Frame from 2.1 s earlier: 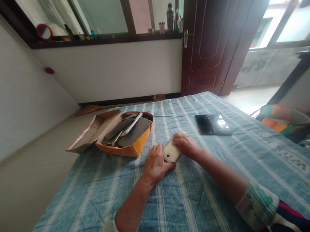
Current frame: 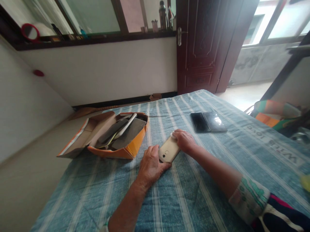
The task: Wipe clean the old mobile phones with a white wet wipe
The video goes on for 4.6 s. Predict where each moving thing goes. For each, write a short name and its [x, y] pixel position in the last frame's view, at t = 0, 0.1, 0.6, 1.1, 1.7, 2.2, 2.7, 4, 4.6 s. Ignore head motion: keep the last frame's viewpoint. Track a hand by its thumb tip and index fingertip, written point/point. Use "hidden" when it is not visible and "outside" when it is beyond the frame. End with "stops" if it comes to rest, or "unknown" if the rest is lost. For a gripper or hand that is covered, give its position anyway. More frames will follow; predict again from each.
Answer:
white wet wipe: [173, 135] [175, 136] [180, 147] [161, 154] [164, 153] [169, 155] [180, 145] [177, 140] [174, 135]
left hand: [168, 163]/[161, 151] [167, 163]/[161, 151] [167, 164]/[161, 152] [168, 163]/[158, 145] [167, 162]/[157, 143] [168, 164]/[162, 154] [169, 166]/[163, 157] [169, 165]/[159, 144] [169, 166]/[157, 142]
right hand: [176, 137]/[173, 140] [177, 138]/[174, 140] [183, 150]/[178, 151] [166, 159]/[165, 159] [166, 164]/[166, 167] [170, 166]/[167, 161] [183, 149]/[178, 150] [177, 143]/[177, 147] [176, 139]/[175, 141]

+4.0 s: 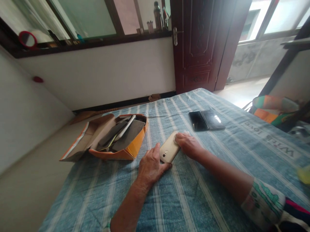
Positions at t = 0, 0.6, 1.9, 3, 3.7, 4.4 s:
white and gold smartphone: [170, 148] [171, 149] [171, 149] [170, 147] [169, 141] [169, 139]
white wet wipe: [176, 139] [173, 135] [173, 137] [184, 133] [169, 145] [163, 146]
left hand: [169, 164]/[159, 144] [169, 165]/[157, 142] [170, 165]/[159, 144] [166, 161]/[164, 159] [163, 155]/[162, 164] [161, 155]/[161, 162]
right hand: [176, 143]/[176, 146] [175, 138]/[175, 141] [175, 140]/[174, 142] [185, 131]/[183, 127] [171, 145]/[164, 145] [169, 147]/[162, 149]

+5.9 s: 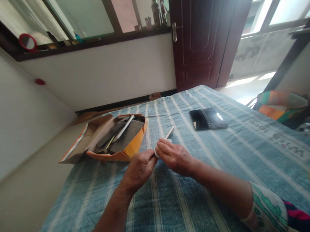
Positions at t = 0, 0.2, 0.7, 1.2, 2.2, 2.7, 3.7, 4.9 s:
white and gold smartphone: [166, 140] [164, 144] [165, 141] [168, 142] [169, 145] [180, 124] [176, 114] hidden
white wet wipe: [157, 151] [166, 136] [175, 131] [180, 135] [198, 147] [210, 156] [210, 156] [210, 159]
left hand: [158, 155]/[156, 164] [159, 156]/[158, 163] [159, 156]/[158, 162] [160, 157]/[161, 161] [160, 149]/[159, 151] [173, 129]/[174, 129] [170, 118]/[170, 118] unknown
right hand: [161, 152]/[156, 150] [169, 136]/[164, 137] [177, 129]/[174, 134] [182, 133]/[179, 135] unknown

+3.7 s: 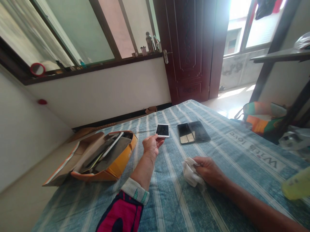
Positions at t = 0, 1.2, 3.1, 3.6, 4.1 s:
white and gold smartphone: [163, 131] hidden [172, 139] stops
black smartphone: [99, 152] [99, 152] [100, 155] [90, 154] [125, 155]
white wet wipe: [192, 173] [193, 176] [168, 189] [169, 188] [168, 186]
right hand: [193, 166]/[192, 172] [192, 169]/[189, 173] [165, 181]/[165, 185] [166, 181]/[164, 185] [168, 179]/[167, 186]

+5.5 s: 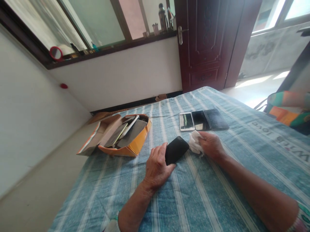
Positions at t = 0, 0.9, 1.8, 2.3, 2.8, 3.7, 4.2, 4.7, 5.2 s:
black smartphone: [176, 150] [177, 158] [175, 162] [176, 160] [178, 159] [178, 159] [179, 157] [179, 157] [176, 160]
white wet wipe: [195, 143] [185, 150] [181, 154] [181, 152] [185, 146] [174, 155] [166, 162] [166, 161] [177, 151]
left hand: [171, 163]/[168, 144] [176, 174]/[170, 148] [172, 176]/[166, 166] [171, 175]/[164, 157] [171, 174]/[165, 160] [172, 173]/[167, 165] [169, 172]/[166, 165] [168, 171]/[165, 166] [171, 173]/[166, 165]
right hand: [198, 138]/[193, 138] [189, 153]/[187, 153] [185, 157]/[180, 154] [183, 155]/[179, 157] [187, 150]/[181, 151] [175, 158]/[174, 159] [166, 168]/[165, 167] [166, 167]/[165, 165] [179, 154]/[177, 154]

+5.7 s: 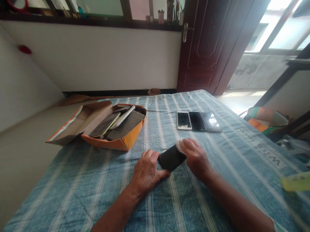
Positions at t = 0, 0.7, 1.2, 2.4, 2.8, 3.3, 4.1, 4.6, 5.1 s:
white wet wipe: [180, 146] [169, 153] [181, 146] [176, 148] [166, 154] [180, 145] [163, 157] [161, 158] [166, 153]
right hand: [183, 149]/[177, 146] [174, 160]/[169, 155] [182, 150]/[179, 149] [179, 154]/[173, 149] [170, 158]/[168, 161] [184, 149]/[180, 147] [167, 158]/[165, 159] [163, 162]/[162, 163] [169, 156]/[168, 156]

